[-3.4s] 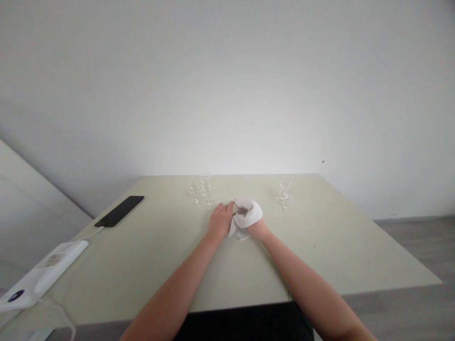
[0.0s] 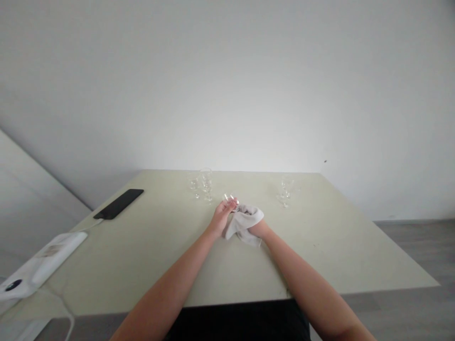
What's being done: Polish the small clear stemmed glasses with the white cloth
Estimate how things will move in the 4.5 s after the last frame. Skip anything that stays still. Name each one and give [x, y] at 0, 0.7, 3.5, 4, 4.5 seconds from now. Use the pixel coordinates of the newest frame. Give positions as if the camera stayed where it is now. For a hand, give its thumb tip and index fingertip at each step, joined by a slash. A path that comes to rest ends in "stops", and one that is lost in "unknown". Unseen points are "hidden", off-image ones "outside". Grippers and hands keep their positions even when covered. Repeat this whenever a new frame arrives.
small clear stemmed glass: [232, 204] [231, 205] [261, 195] [291, 205] [289, 206]
left hand: [234, 203]/[235, 200] [231, 205]/[232, 197] [273, 202]/[264, 183] [300, 209]/[292, 194] [238, 185]/[228, 179]

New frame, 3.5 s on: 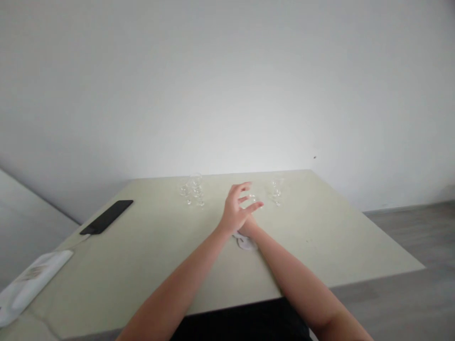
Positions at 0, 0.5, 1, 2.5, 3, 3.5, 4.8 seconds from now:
small clear stemmed glass: [250, 197] [282, 205] stops
small clear stemmed glass: [199, 194] [199, 194] hidden [225, 213] stops
left hand: [260, 204]/[251, 185] [290, 207]/[282, 193] [226, 189]/[216, 184] [229, 215]/[230, 211] [227, 215]/[229, 213] [229, 216]/[231, 212] [227, 213]/[227, 211]

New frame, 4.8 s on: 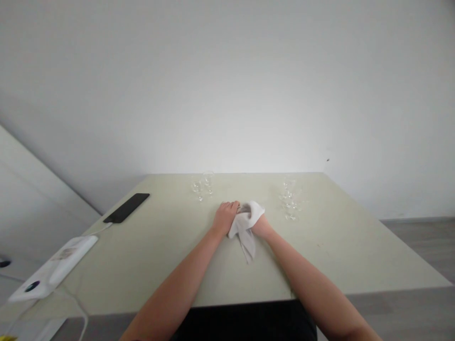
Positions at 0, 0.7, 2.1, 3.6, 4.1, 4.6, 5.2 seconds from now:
small clear stemmed glass: [236, 209] [233, 210] [240, 212] [241, 218] [230, 201] [236, 204] [236, 205]
left hand: [238, 211]/[238, 209] [237, 212]/[237, 214] [241, 215]/[241, 212] [244, 226]/[243, 216] [240, 206]/[235, 203] [236, 203]/[246, 207] [238, 204]/[240, 198]

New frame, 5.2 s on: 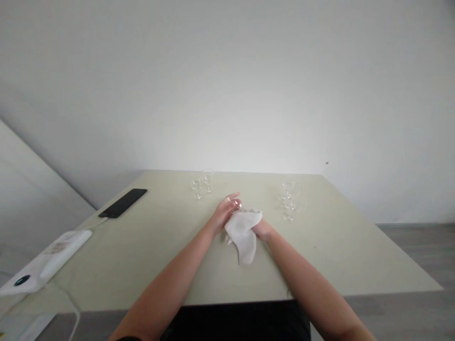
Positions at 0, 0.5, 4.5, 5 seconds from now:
white cloth: [243, 230] [246, 229] [246, 221] [244, 219]
small clear stemmed glass: [234, 204] [236, 203] [274, 189] [274, 189]
small clear stemmed glass: [197, 187] [197, 187] [233, 205] [232, 206]
left hand: [237, 203]/[239, 197] [235, 204]/[240, 198] [239, 207]/[239, 206] [236, 206]/[237, 206]
right hand: [238, 217]/[235, 222] [241, 216]/[239, 221] [242, 211]/[239, 210] [242, 209]/[238, 207]

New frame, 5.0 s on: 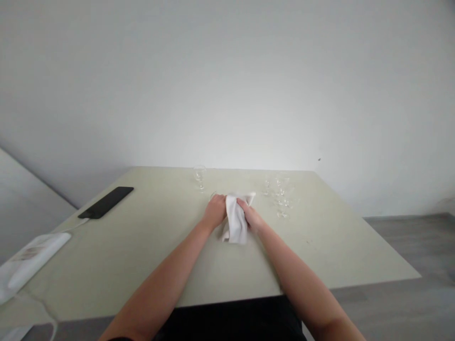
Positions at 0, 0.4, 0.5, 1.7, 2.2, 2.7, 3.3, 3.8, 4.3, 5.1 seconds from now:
white cloth: [237, 217] [237, 214] [233, 212] [241, 230] [238, 231] [236, 217] [240, 219] [235, 227] [235, 223] [232, 233]
small clear stemmed glass: [225, 204] [225, 208] [225, 209] [232, 211] [228, 213] [231, 201] [227, 198] [228, 199] [226, 198] [239, 186]
right hand: [235, 206]/[231, 205] [233, 217]/[232, 204] [231, 219]/[231, 205] [236, 220]/[239, 223] [235, 215]/[234, 214] [231, 217]/[225, 210] [236, 214]/[233, 213] [229, 218]/[231, 221] [236, 205]/[233, 206] [226, 220]/[223, 212]

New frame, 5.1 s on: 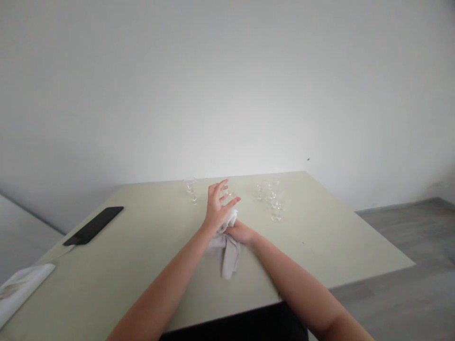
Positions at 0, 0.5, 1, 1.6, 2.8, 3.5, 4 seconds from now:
white cloth: [227, 242] hidden hidden [235, 218] [239, 237] [236, 232] [237, 231]
small clear stemmed glass: [227, 194] [259, 197] stops
small clear stemmed glass: [191, 190] [191, 190] [191, 190] [193, 187] [223, 213] stops
left hand: [239, 198]/[229, 181] [265, 199]/[256, 188] [257, 193]/[249, 184] [202, 189]/[194, 187] [227, 216]/[229, 213] stops

